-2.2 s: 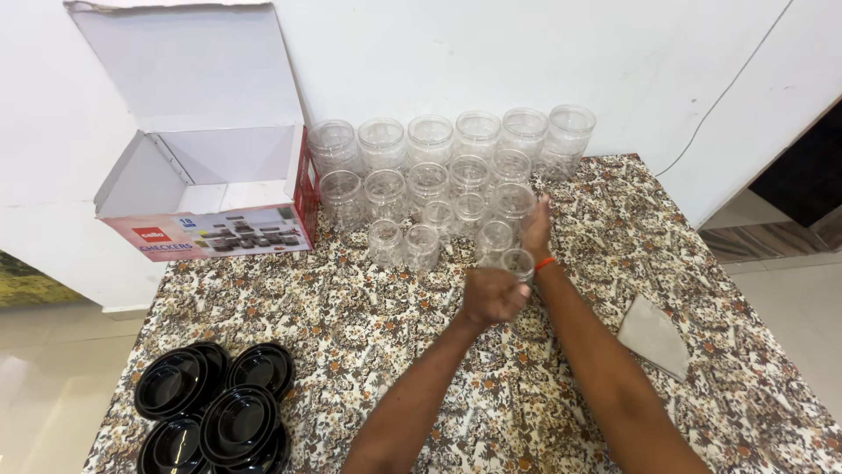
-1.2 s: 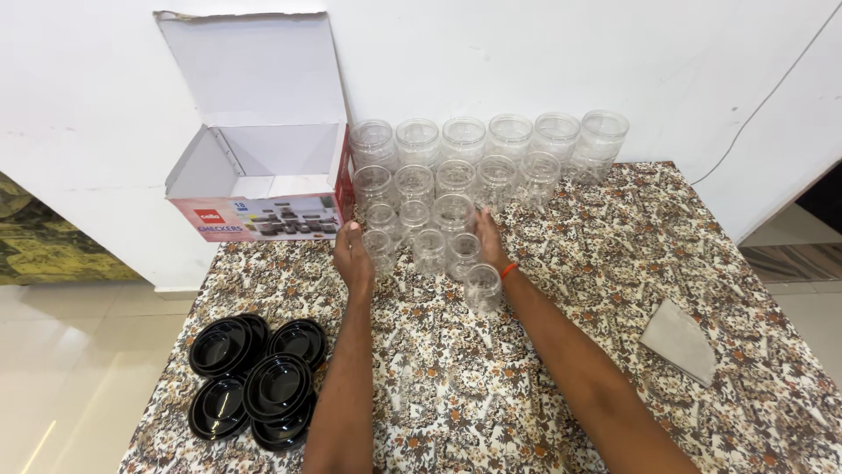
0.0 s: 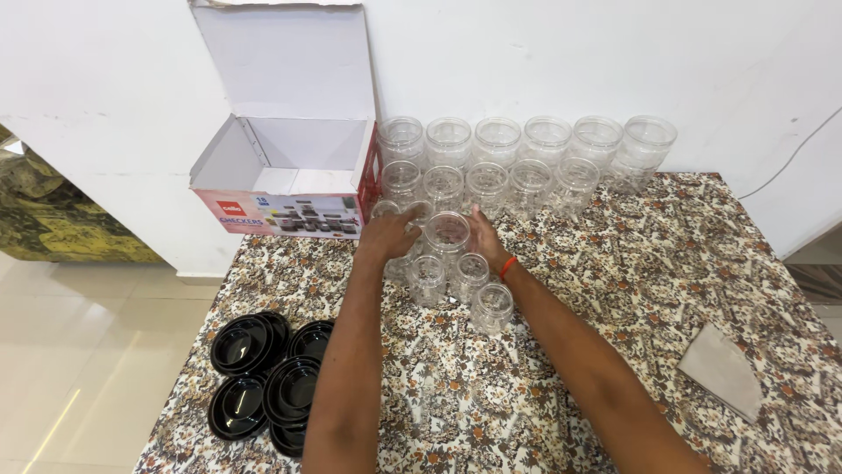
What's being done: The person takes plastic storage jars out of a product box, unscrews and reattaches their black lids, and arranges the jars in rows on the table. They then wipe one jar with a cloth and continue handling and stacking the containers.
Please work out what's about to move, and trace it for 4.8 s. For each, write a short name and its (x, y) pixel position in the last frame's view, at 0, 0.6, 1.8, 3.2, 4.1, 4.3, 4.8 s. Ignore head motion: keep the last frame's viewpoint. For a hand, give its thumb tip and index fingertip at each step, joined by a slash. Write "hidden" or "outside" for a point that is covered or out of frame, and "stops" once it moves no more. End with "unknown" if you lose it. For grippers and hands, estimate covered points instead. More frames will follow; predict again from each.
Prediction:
grey wiping cloth: (721, 371) (721, 371) (721, 371) (723, 375) (636, 302) (600, 306) (569, 312)
small clear plastic jar: (492, 307) (492, 311) (405, 286) (413, 287) (415, 284) (441, 278) (532, 288)
small clear plastic jar: (471, 275) (471, 275) (438, 256) (424, 245) stops
small clear plastic jar: (385, 215) (362, 259) (336, 264) (315, 255) stops
small clear plastic jar: (417, 219) (404, 264) (376, 267) hidden (346, 258) stops
left hand: (418, 228)/(419, 205) (410, 256)/(385, 259) (392, 259)/(351, 250) (383, 246)/(377, 250) (434, 306)/(411, 261) (457, 306)/(440, 254) (516, 274)/(516, 261)
right hand: (476, 204)/(447, 216) (485, 354)/(515, 260) (446, 276)/(444, 236) (714, 379)/(731, 333) (640, 288)/(633, 288) (605, 291)/(600, 284) (558, 319)/(556, 280)

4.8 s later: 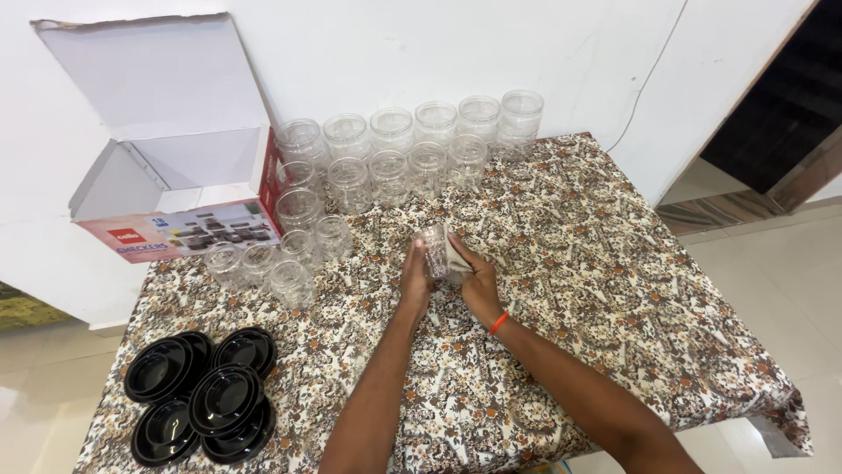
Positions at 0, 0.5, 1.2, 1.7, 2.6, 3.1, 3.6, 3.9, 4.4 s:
grey wiping cloth: (457, 259) (454, 258) (503, 139) (512, 137) (488, 214) (422, 262) (427, 254) (416, 214) (415, 250)
large clear plastic jar: (520, 121) (520, 121) (513, 113) (530, 124) (422, 232) (416, 230) (417, 230) (418, 231) (409, 226)
small clear plastic jar: (435, 252) (343, 249) (323, 259) (320, 262) (315, 271) stops
left hand: (418, 241)/(419, 232) (365, 259)/(322, 233) (341, 264)/(303, 250) (344, 270)/(306, 250) (421, 241)/(403, 229) (404, 238)/(422, 229) (404, 235)/(391, 213) (402, 234)/(396, 214) (391, 234)/(401, 221)
right hand: (459, 272)/(449, 238) (465, 253)/(455, 237) (508, 141)/(511, 141) (516, 138)/(524, 146) (499, 212)/(493, 214) (426, 274)/(408, 263) (435, 278)/(406, 259) (426, 241)/(402, 240) (431, 269)/(400, 256)

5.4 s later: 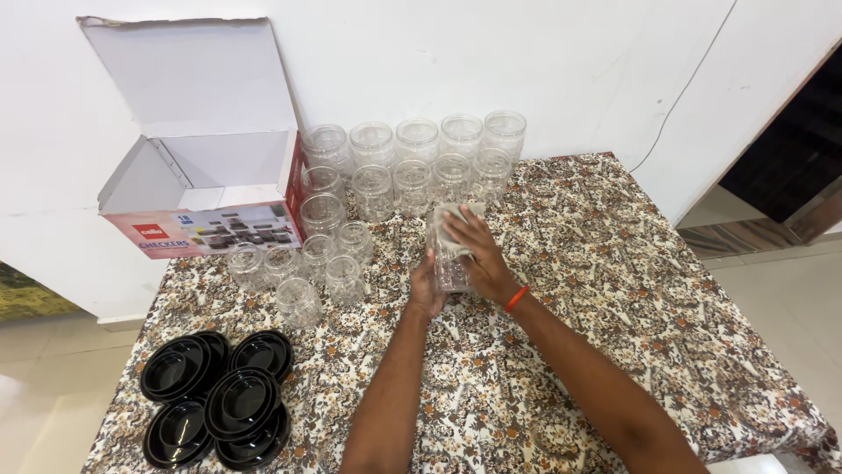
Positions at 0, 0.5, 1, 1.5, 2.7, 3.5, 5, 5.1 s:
grey wiping cloth: (458, 224) (460, 228) (456, 253) (439, 220) (451, 275) (443, 265) (454, 231) (454, 264)
large clear plastic jar: (454, 249) (452, 249) (444, 246) (442, 249) (437, 242) (438, 242) (451, 248) (449, 246)
left hand: (434, 249)/(447, 240) (429, 250)/(449, 242) (428, 254)/(442, 240) (429, 251)/(440, 240) (406, 246)/(434, 236) (410, 248)/(445, 241) (426, 249)/(448, 241) (421, 246)/(448, 242)
right hand: (459, 250)/(442, 228) (470, 241)/(454, 225) (466, 270)/(446, 251) (426, 256)/(416, 242) (463, 298)/(438, 290) (455, 283)/(434, 277) (460, 251)/(446, 239) (452, 287)/(438, 277)

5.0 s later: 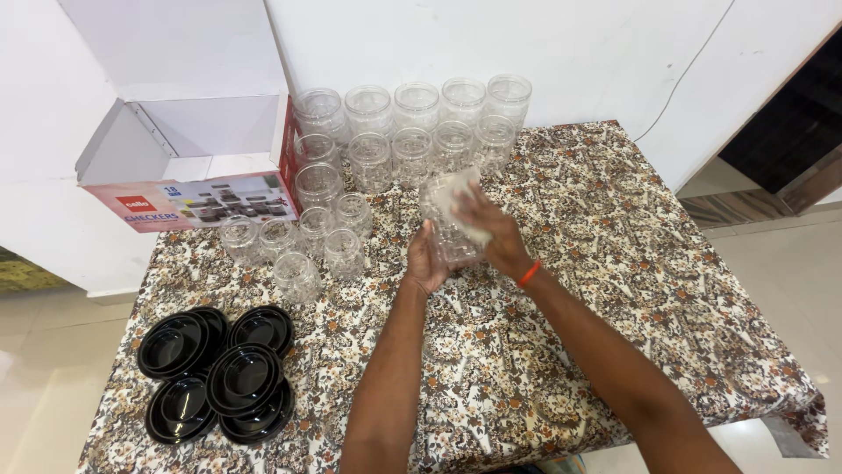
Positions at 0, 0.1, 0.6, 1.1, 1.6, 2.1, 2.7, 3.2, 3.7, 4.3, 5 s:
grey wiping cloth: (459, 204) (459, 238) (459, 198) (460, 209) (465, 219) (466, 247) (466, 233) (463, 243) (472, 199) (438, 181) (451, 203)
left hand: (429, 223)/(451, 215) (423, 220)/(450, 215) (434, 224)/(452, 217) (423, 227)/(454, 217) (424, 227)/(454, 220) (438, 234)/(464, 228) (430, 227)/(459, 217) (433, 228)/(449, 216) (437, 230)/(453, 215) (444, 233)/(444, 211) (430, 224)/(450, 216)
right hand: (465, 224)/(451, 212) (456, 262)/(442, 251) (463, 215)/(451, 205) (456, 232)/(449, 212) (468, 234)/(454, 218) (465, 264)/(456, 244) (468, 251)/(459, 230) (473, 257)/(458, 243) (478, 208)/(467, 184) (434, 232)/(423, 216) (455, 238)/(439, 226)

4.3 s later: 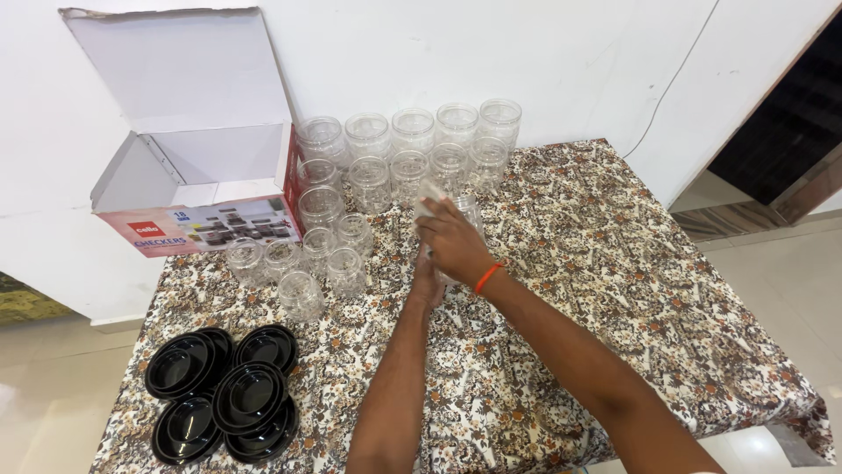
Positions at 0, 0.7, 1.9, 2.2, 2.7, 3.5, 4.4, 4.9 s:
grey wiping cloth: (432, 200) (444, 220) (457, 231) (456, 249) (463, 214) (455, 258) (459, 234) (455, 254)
left hand: (438, 250)/(438, 228) (424, 241)/(444, 233) (436, 241)/(448, 234) (428, 240)/(444, 235) (434, 241)/(449, 233) (424, 239)/(440, 230) (430, 241)/(431, 229) (423, 236)/(430, 230)
right hand: (428, 248)/(418, 233) (449, 254)/(433, 242) (468, 246)/(445, 227) (459, 269)/(441, 249) (480, 234)/(449, 210) (470, 275)/(441, 261) (469, 240)/(447, 225) (467, 272)/(442, 263)

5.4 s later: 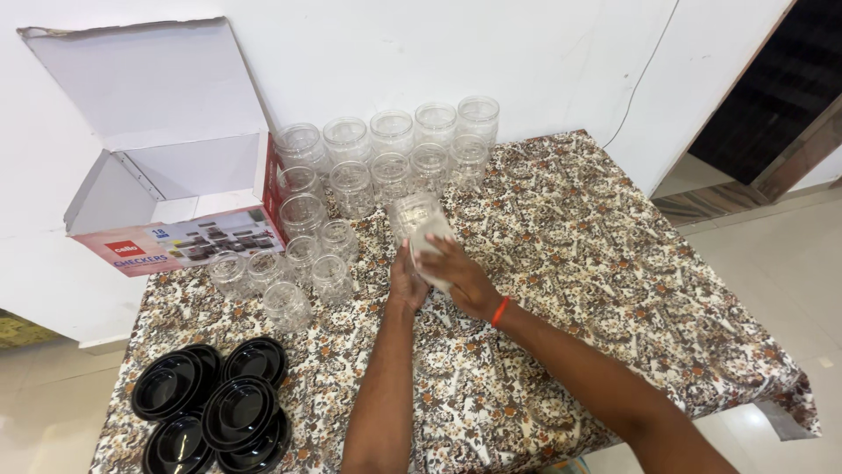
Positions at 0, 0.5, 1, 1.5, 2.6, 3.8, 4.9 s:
grey wiping cloth: (433, 252) (463, 246) (438, 248) (428, 221) (436, 229) (442, 233) (439, 255)
right hand: (442, 268)/(417, 266) (470, 249)/(459, 240) (445, 261)/(438, 238) (442, 242)/(416, 226) (453, 249)/(434, 239) (463, 249)/(444, 237) (467, 275)/(438, 261)

